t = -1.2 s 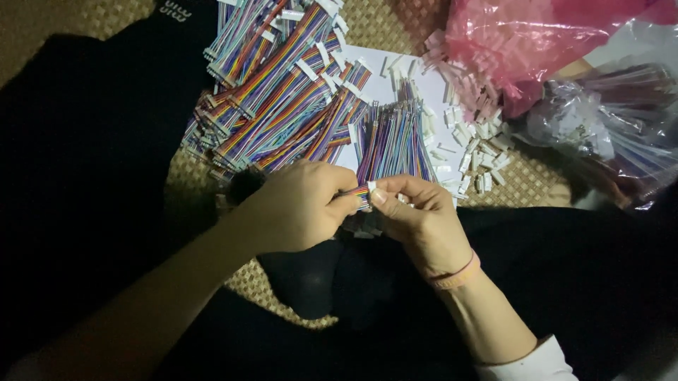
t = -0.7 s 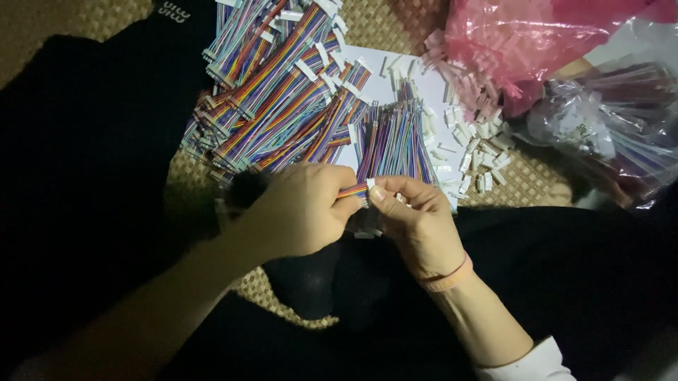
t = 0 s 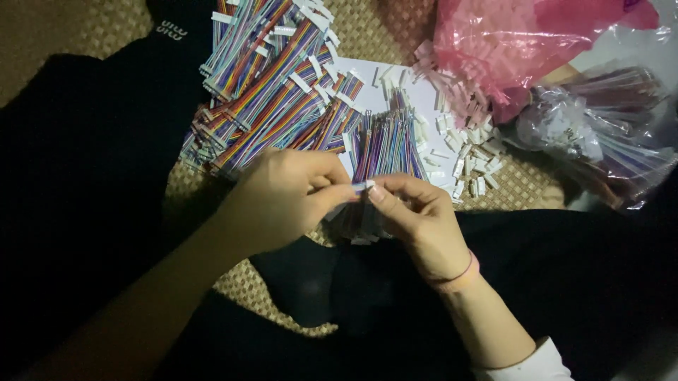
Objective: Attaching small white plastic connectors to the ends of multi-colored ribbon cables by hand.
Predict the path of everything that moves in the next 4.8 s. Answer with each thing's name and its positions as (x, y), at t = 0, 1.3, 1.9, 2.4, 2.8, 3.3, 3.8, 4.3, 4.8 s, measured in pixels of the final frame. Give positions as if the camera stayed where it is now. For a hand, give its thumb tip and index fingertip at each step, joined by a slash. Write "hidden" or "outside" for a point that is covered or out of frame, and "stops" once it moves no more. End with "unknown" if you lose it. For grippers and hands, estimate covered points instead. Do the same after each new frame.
multi-colored ribbon cable: (355, 188) (351, 212) (351, 211) (347, 214) (351, 210) (352, 216) (358, 215) stops
small white plastic connector: (370, 185) (365, 208) (362, 204) (367, 204) stops
left hand: (348, 196)/(339, 200) (344, 189)/(335, 199) (348, 199)/(332, 206) (331, 209)/(326, 217) (338, 203)/(331, 211) (339, 211)/(332, 218) (347, 209)/(337, 221) (342, 205)/(333, 215) (349, 214)/(326, 220)
right hand: (377, 194)/(367, 194) (372, 203)/(366, 214) (369, 208)/(365, 213) (375, 207)/(367, 209) (376, 208)/(371, 208) (377, 210)/(370, 214) (385, 209)/(376, 204) (377, 210)/(372, 211) (376, 209)/(370, 207)

